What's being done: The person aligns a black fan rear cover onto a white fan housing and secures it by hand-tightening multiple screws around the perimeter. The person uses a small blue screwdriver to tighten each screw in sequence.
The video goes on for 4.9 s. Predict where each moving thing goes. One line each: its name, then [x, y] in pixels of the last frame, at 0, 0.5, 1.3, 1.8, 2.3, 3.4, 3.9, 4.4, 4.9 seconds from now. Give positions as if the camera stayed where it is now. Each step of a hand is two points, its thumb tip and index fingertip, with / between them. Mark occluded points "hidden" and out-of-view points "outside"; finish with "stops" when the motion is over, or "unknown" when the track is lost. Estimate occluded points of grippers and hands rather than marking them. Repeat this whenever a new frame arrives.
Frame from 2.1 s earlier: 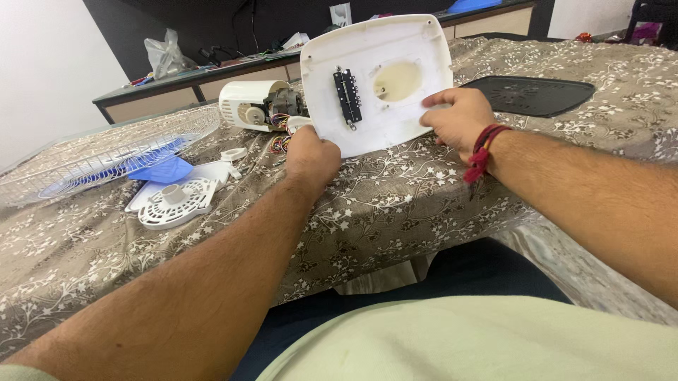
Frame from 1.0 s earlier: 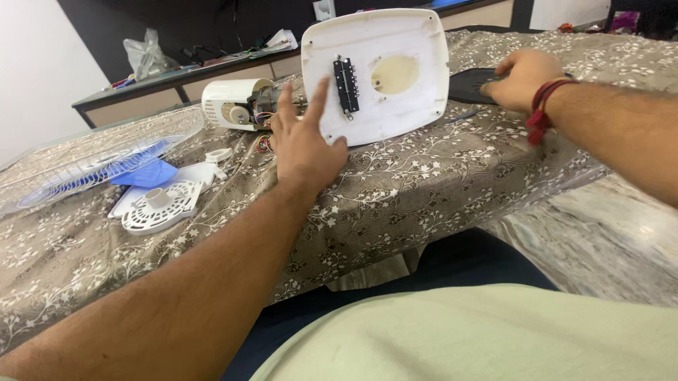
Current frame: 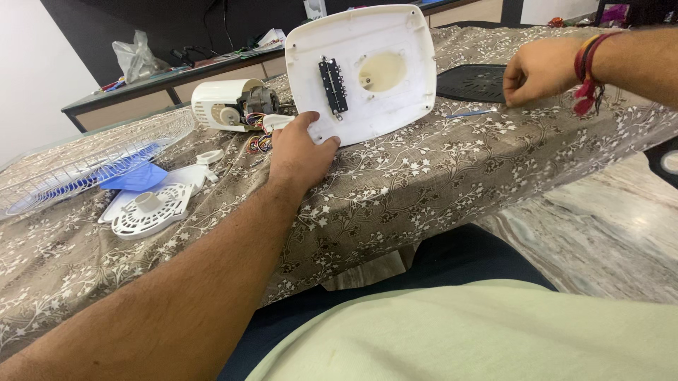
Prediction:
black slotted fan cover: [494, 83] [496, 85] [504, 37] [482, 25] [461, 13] [355, 75] [346, 85] [357, 83] [344, 59]
white fan base housing: [361, 76] [363, 77] [358, 66] [354, 63] [345, 73] [357, 68] [347, 72] [345, 77] [344, 81]
left hand: [334, 144]/[313, 118] [335, 145]/[314, 119] [334, 141]/[311, 118] [317, 120]/[311, 114] [306, 103]/[305, 116] [293, 113]/[304, 115] [289, 116]/[299, 117] [310, 128]/[302, 112] [305, 121]/[298, 123]
right hand: [513, 107]/[518, 103] [516, 98]/[522, 95] [514, 24]/[529, 23] unknown

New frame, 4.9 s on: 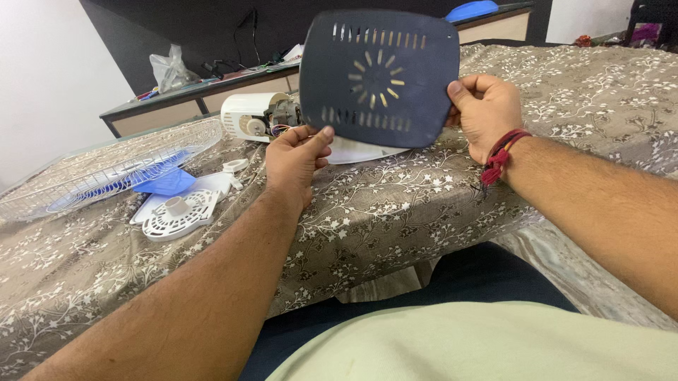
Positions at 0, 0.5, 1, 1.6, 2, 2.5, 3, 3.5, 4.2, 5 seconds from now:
black slotted fan cover: [376, 79] [384, 101] [388, 88] [329, 55] [371, 68] [382, 84] [378, 95] [373, 96] [375, 99] [378, 100]
left hand: [329, 133]/[321, 134] [323, 144]/[306, 125] [327, 125]/[283, 91] [321, 127]/[316, 123] [311, 118]/[306, 116] [319, 135]/[324, 137] [319, 144]/[319, 147] [317, 145]/[313, 151] [318, 147]/[316, 152] [327, 141]/[321, 140]
right hand: [452, 83]/[448, 87] [453, 85]/[456, 86] [451, 45]/[454, 28] [380, 105]/[382, 90] [438, 42]/[431, 16] [437, 87]/[452, 50] [443, 99]/[455, 79] [435, 99]/[444, 69] [435, 99]/[447, 82] [439, 102]/[444, 91]

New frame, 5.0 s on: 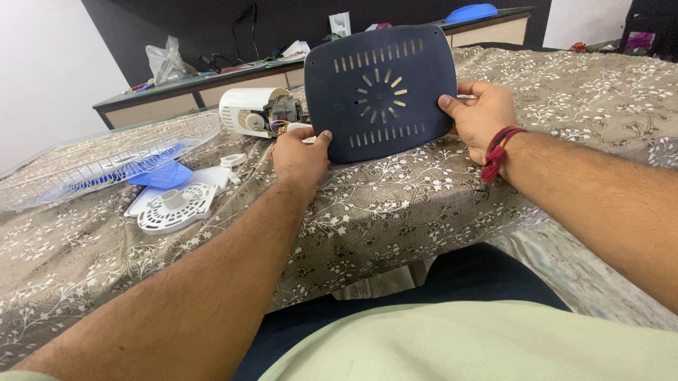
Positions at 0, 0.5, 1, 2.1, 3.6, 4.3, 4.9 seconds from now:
black slotted fan cover: [381, 95] [387, 94] [393, 94] [393, 94] [393, 94] [394, 91] [397, 86]
left hand: [329, 136]/[323, 135] [333, 138]/[326, 141] [281, 162]/[284, 158] [285, 171]/[289, 170] [357, 140]/[358, 142] [340, 132]/[334, 123] [349, 140]/[340, 127]
right hand: [442, 99]/[447, 89] [442, 105]/[450, 118] [359, 154]/[360, 158] [370, 140]/[370, 145] [364, 148]/[365, 147] [362, 148]/[363, 151] [363, 152]/[364, 153]

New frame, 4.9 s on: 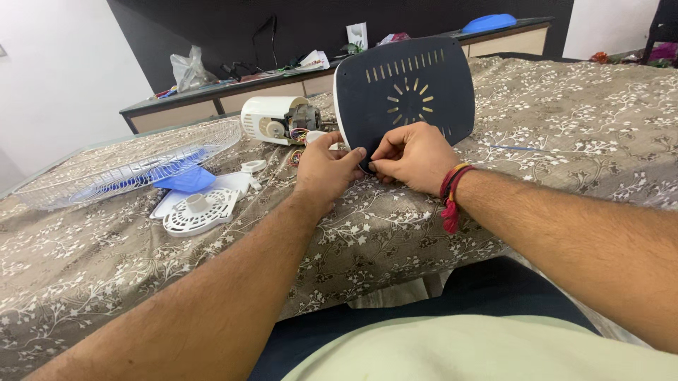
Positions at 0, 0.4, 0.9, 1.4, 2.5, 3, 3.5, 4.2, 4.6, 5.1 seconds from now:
small blue screwdriver: [515, 147] [515, 147] [515, 147] [515, 147] [489, 147] [390, 133] [372, 167] stops
left hand: [362, 153]/[352, 139] [363, 153]/[357, 139] [366, 164]/[351, 145] [369, 165]/[350, 143] [363, 165]/[349, 144] stops
right hand: [375, 165]/[375, 165] [374, 169]/[378, 166] [374, 175]/[386, 168] [415, 132]/[416, 124] [503, 147]/[492, 143] [400, 139]/[392, 134] [381, 168]/[380, 166] [379, 168]/[389, 161] [377, 161]/[388, 160] [388, 158]/[383, 161]

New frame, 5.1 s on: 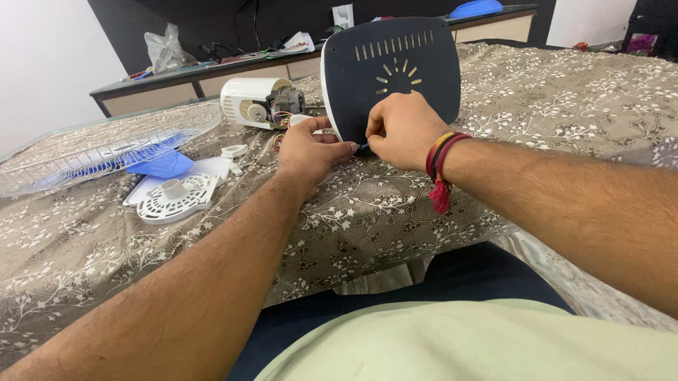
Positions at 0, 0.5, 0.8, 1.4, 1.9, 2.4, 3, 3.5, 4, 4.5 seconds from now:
small blue screwdriver: [364, 146] [369, 131] [380, 102] [378, 139] [368, 149] [359, 145] [360, 146] [358, 148] [378, 129] [397, 135]
right hand: [379, 139]/[374, 143] [380, 135]/[381, 137] [384, 110]/[381, 112] [377, 139]/[382, 145] [379, 153]/[382, 155] [367, 142]/[371, 144] [362, 140]/[359, 145] [360, 146]/[361, 149] [386, 134]/[381, 132] [391, 144]/[392, 139]

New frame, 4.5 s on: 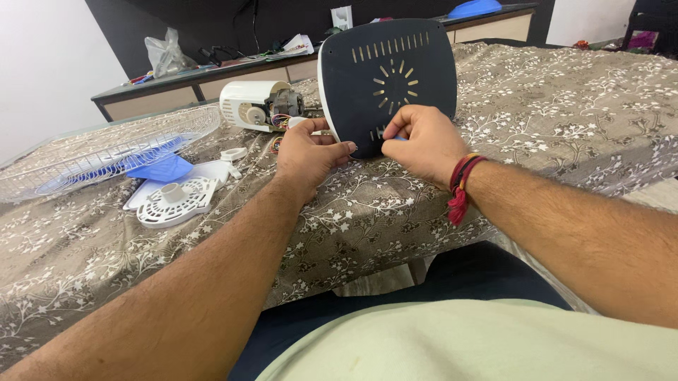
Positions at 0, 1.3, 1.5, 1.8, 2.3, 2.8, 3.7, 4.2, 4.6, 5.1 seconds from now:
small blue screwdriver: [396, 139] [364, 149] [364, 149] [362, 149] [361, 148] [363, 147] [370, 141] [370, 150] [360, 144] [357, 147]
left hand: [351, 147]/[337, 127] [349, 150]/[336, 127] [350, 155]/[334, 130] [349, 151]/[333, 128] [350, 153]/[335, 129] [350, 151]/[334, 128] [377, 78]/[380, 88] [355, 73]/[352, 85] [352, 73]/[346, 86] [350, 75]/[340, 90]
right hand: [391, 148]/[392, 143] [369, 151]/[371, 149] [365, 141]/[367, 143] [369, 153]/[373, 155] [366, 138]/[366, 149] [368, 138]/[360, 138] [378, 144]/[371, 139] [380, 152]/[370, 149] [372, 139]/[374, 141] [368, 144]/[368, 145]

